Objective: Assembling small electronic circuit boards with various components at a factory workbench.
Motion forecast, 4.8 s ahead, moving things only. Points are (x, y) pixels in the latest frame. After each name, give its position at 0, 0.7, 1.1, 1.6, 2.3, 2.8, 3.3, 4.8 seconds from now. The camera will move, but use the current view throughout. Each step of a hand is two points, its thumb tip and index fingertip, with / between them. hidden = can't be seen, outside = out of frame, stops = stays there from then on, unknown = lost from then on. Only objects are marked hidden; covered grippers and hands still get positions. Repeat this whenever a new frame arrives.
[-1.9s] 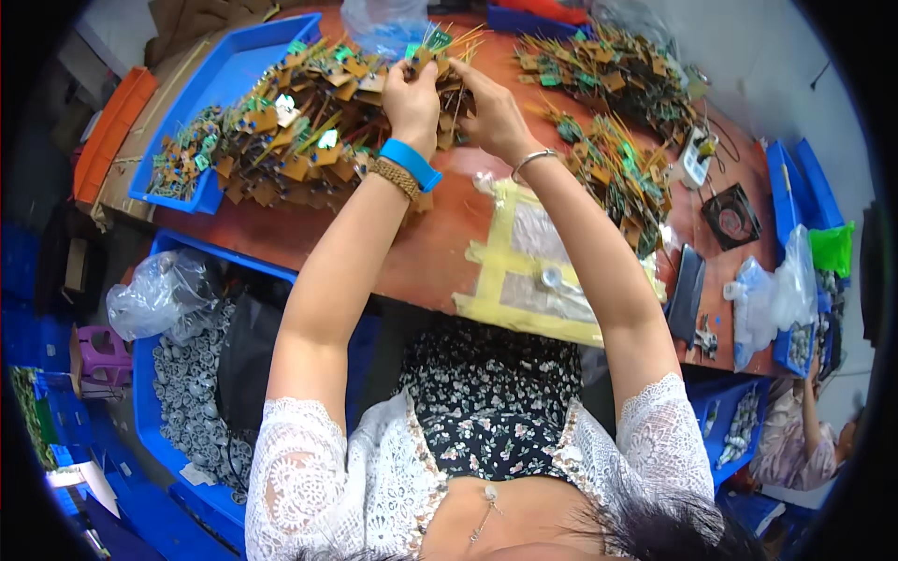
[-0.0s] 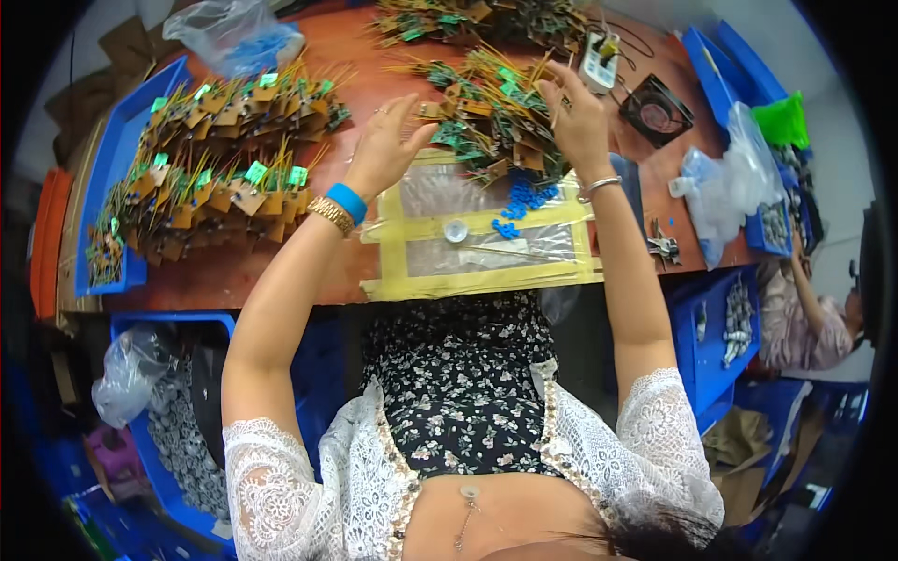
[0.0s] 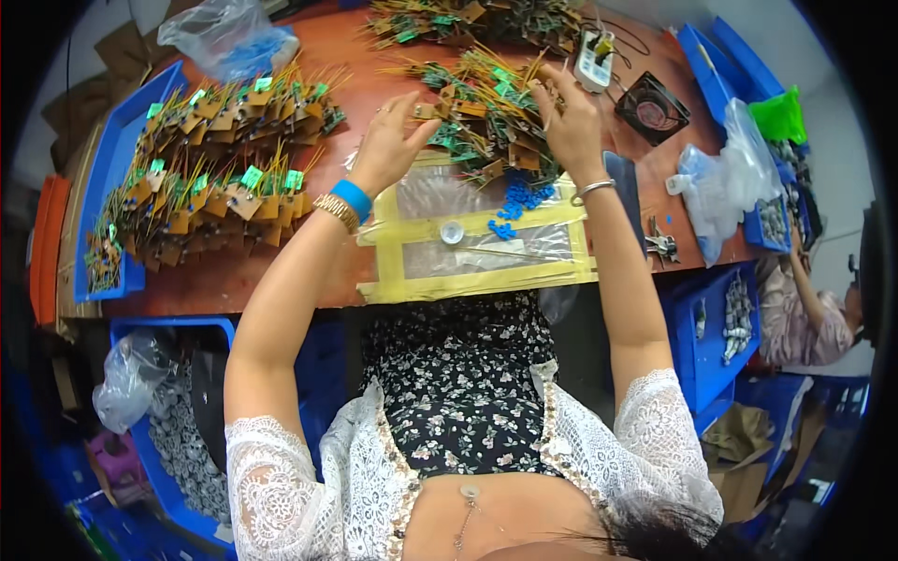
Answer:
thin wooden stick: (491, 251) (491, 251) (491, 251) (491, 251) (491, 251) (497, 255) (479, 272) (504, 231)
brown circuit board with wired green tab: hidden hidden hidden hidden hidden (367, 247) (412, 243) (417, 251)
left hand: (438, 124)/(417, 92) (429, 84)/(451, 55) (379, 83)/(394, 60) (383, 186)/(405, 156) (364, 206)/(372, 179) (362, 246)/(356, 226) (408, 254)/(403, 226) (415, 265)/(405, 232)
right hand: (537, 87)/(549, 68) (509, 111)/(529, 84) (512, 105)/(529, 81) (509, 205)/(516, 180) (526, 280)/(500, 257) (490, 231)/(468, 245) (489, 251)/(450, 261) (495, 228)/(492, 213)

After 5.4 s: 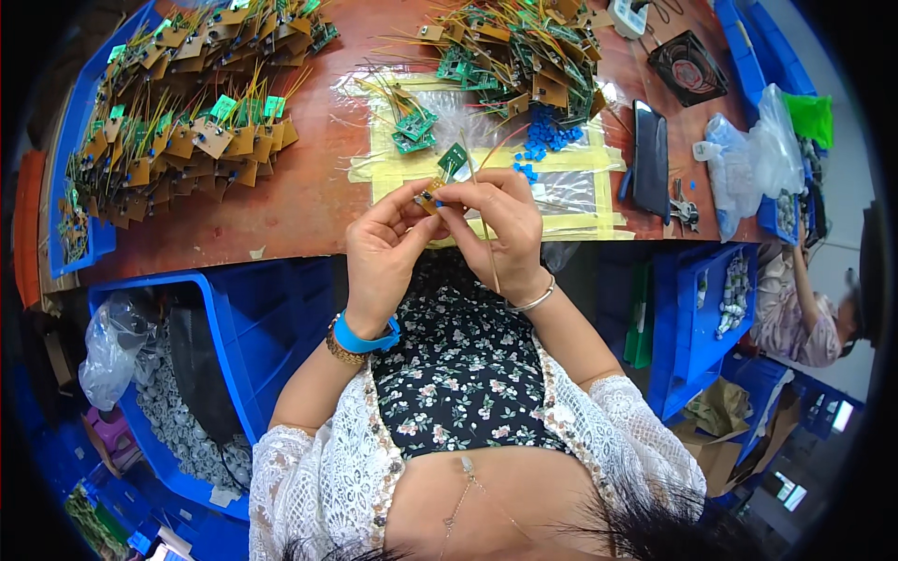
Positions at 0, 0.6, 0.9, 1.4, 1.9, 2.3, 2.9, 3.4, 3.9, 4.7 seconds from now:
thin wooden stick: (484, 226) (484, 223) (485, 224) (480, 222) (498, 222) (496, 221) (500, 217) (517, 198) (522, 219) (510, 242)
brown circuit board with wired green tab: (431, 198) (437, 208) (438, 209) (439, 214) (351, 178) (206, 142) hidden hidden hidden hidden
brown circuit board with wired green tab: hidden hidden hidden hidden hidden hidden hidden (330, 146) (410, 187) (425, 190)
left hand: (438, 217)/(436, 178) (439, 221)/(438, 181) (441, 221)/(439, 185) (437, 218)/(443, 188) (328, 172)/(333, 150) (188, 138)/(184, 129) (427, 129)/(422, 103) (329, 149)/(321, 124) (411, 198)/(405, 163) (424, 205)/(417, 164)
right hand: (452, 209)/(449, 193) (455, 206)/(453, 190) (458, 206)/(456, 190) (453, 208)/(450, 193) (463, 205)/(460, 188) (464, 207)/(459, 192) (470, 208)/(466, 193) (514, 168)/(488, 180) (543, 197)/(478, 198) (474, 222)/(464, 215)

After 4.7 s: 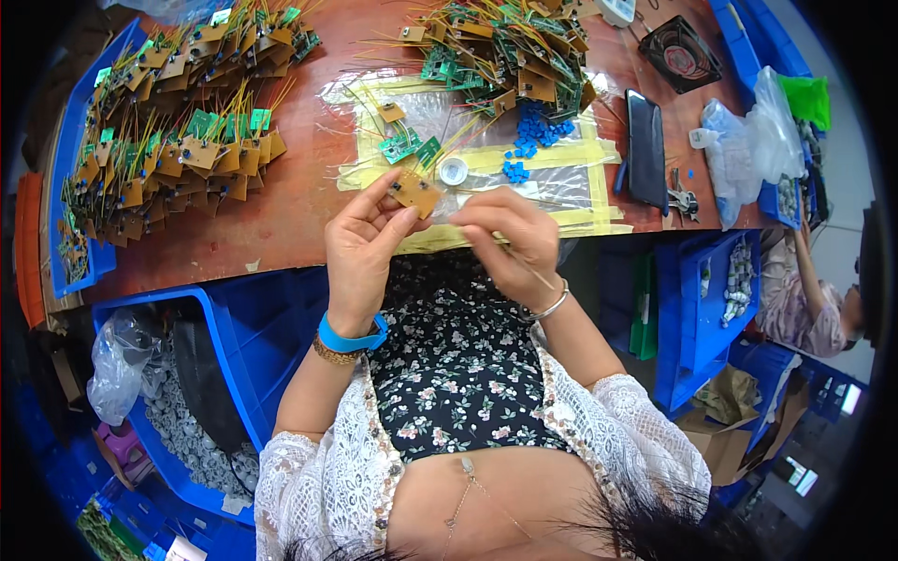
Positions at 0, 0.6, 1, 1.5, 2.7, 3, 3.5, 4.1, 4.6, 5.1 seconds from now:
thin wooden stick: (502, 244) (529, 166) (532, 182) (487, 240) (493, 233) (491, 231) (490, 236) (500, 244) (510, 228) (521, 213)
brown circuit board with wired green tab: (415, 194) (416, 196) (424, 202) (444, 211) (450, 227) (449, 229) (449, 235) (393, 213) (178, 151) hidden
left hand: (415, 209)/(407, 168) (416, 213)/(405, 170) (424, 219)/(417, 177) (443, 231)/(443, 189) (449, 232)/(454, 196) (448, 234)/(457, 199) (440, 225)/(452, 196) (371, 204)/(384, 183) (166, 146)/(161, 140) (403, 157)/(407, 128)
right hand: (465, 225)/(456, 217) (515, 158)/(516, 151) (505, 173)/(506, 165) (458, 236)/(462, 226) (468, 223)/(468, 198) (466, 224)/(466, 199) (465, 226)/(465, 201) (466, 222)/(467, 205) (481, 208)/(482, 200) (535, 196)/(487, 170)

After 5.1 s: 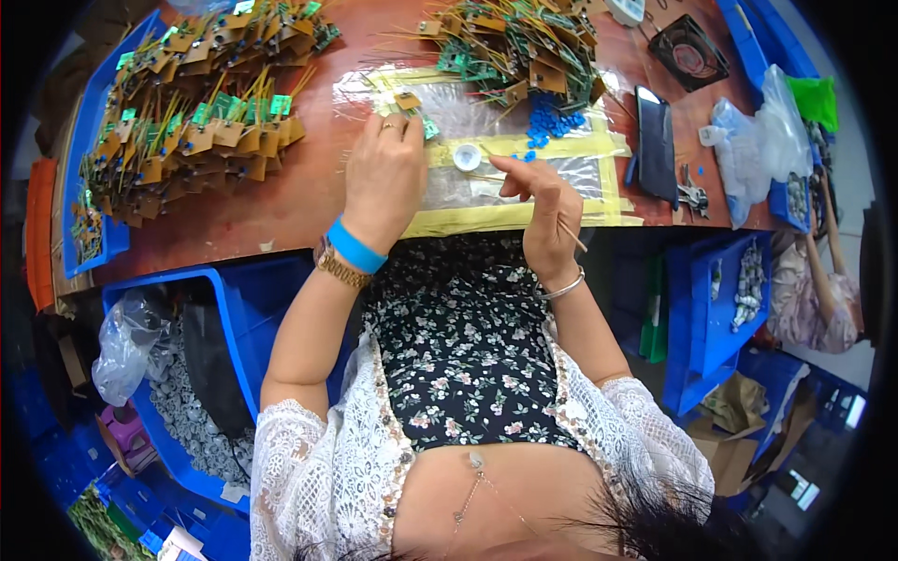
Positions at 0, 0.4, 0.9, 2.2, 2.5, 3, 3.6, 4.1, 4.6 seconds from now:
thin wooden stick: (533, 198) (522, 192) (510, 206) (546, 176) (536, 179) (557, 191) (526, 202) (524, 205) (520, 210)
brown circuit board with wired green tab: (407, 101) (345, 147) (409, 160) (428, 169) (423, 168) (455, 181) (470, 195) (472, 196) (474, 203)
small blue plastic cap: hidden hidden hidden (518, 162) (514, 166) (507, 173) (478, 189) stops
left hand: (421, 145)/(425, 117) (339, 149)/(331, 126) (407, 171)/(401, 142) (426, 187)/(414, 148) (420, 186)/(409, 147) (449, 199)/(444, 158) (472, 210)/(472, 168) (474, 212)/(476, 171) (476, 213)/(479, 175)
right hand: (546, 179)/(501, 157) (515, 165)/(494, 179) (515, 182)/(467, 189) (530, 168)/(531, 153) (522, 170)/(521, 158) (511, 178)/(522, 170) (490, 198)/(494, 183) stops

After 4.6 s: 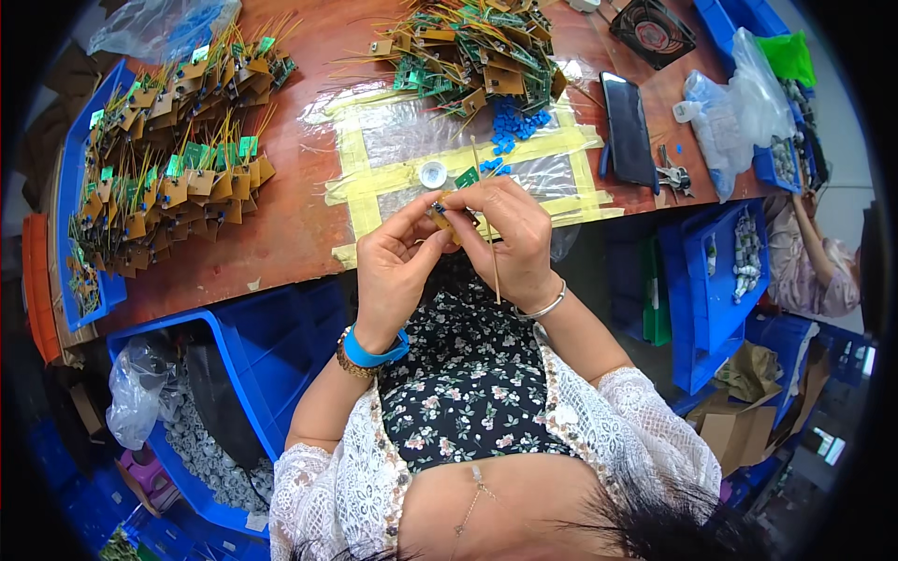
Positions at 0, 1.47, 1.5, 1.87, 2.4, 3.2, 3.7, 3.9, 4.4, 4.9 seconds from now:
thin wooden stick: (488, 222) (509, 193) (507, 192) (515, 192) (520, 198) (489, 203) (407, 232) (417, 242) (499, 200) (497, 210)
brown circuit board with wired green tab: (442, 220) (152, 198) (149, 200) hidden hidden hidden hidden hidden hidden hidden
brown circuit board with wired green tab: hidden hidden hidden hidden (369, 117) (375, 105) (329, 193) (342, 201) (366, 208) (396, 205)
left hand: (446, 230)/(445, 191) (142, 199)/(139, 191) (144, 203)/(140, 196) (388, 135)/(382, 121) (389, 120)/(384, 107) (383, 140)/(380, 123) (305, 223)/(278, 191) (344, 205)/(333, 179) (352, 207)/(346, 187) (397, 218)/(382, 185)
right hand: (457, 211)/(457, 201) (493, 174)/(491, 157) (489, 173)/(486, 156) (492, 178)/(495, 158) (493, 183)/(502, 165) (474, 181)/(477, 165) (365, 206)/(368, 186) (380, 212)/(384, 191) (484, 170)/(453, 182) (484, 177)/(453, 196)

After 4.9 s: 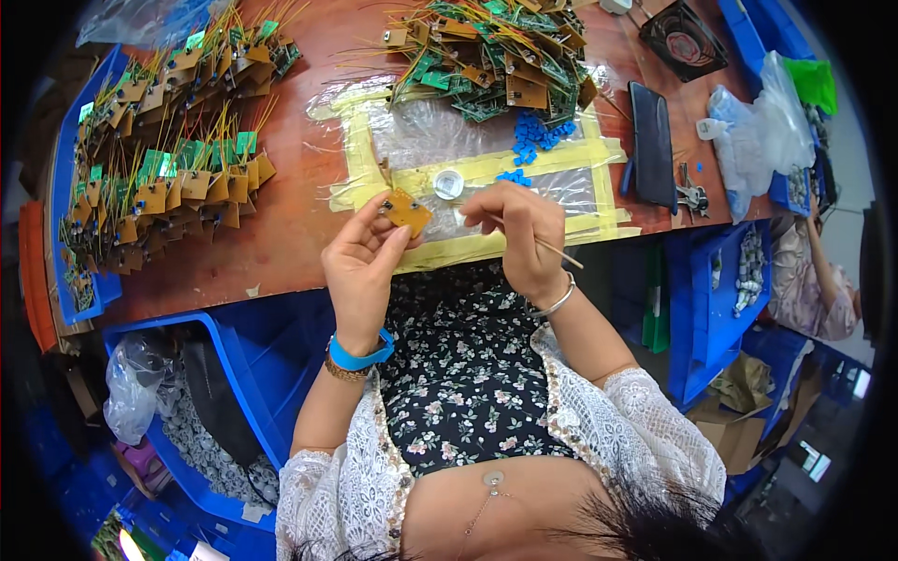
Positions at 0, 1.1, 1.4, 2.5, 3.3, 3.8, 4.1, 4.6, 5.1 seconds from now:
thin wooden stick: (516, 233) (536, 261) (524, 196) (472, 243) (470, 246) (506, 222) (517, 223) (534, 225) (518, 244)
brown circuit board with wired green tab: (406, 213) (405, 211) (412, 212) (420, 225) (420, 220) (149, 197) (108, 200) hidden hidden
brown circuit board with wired green tab: hidden hidden hidden hidden hidden hidden hidden (335, 105) (354, 166)
small blue plastic cap: hidden hidden (497, 176) (421, 219) hidden hidden hidden hidden hidden
left hand: (406, 228)/(390, 190) (407, 226)/(391, 187) (413, 228)/(397, 189) (423, 238)/(417, 196) (411, 219)/(424, 202) (124, 197)/(126, 175) (124, 194)/(114, 183) (364, 112)/(361, 97) (349, 174)/(333, 149)
right hand: (506, 199)/(468, 212) (489, 222)/(481, 209) (509, 182)/(507, 171) (441, 221)/(439, 210) (438, 221)/(436, 216) (469, 200)/(467, 188) (485, 195)/(483, 184) (503, 196)/(503, 185) (486, 207)/(481, 192)

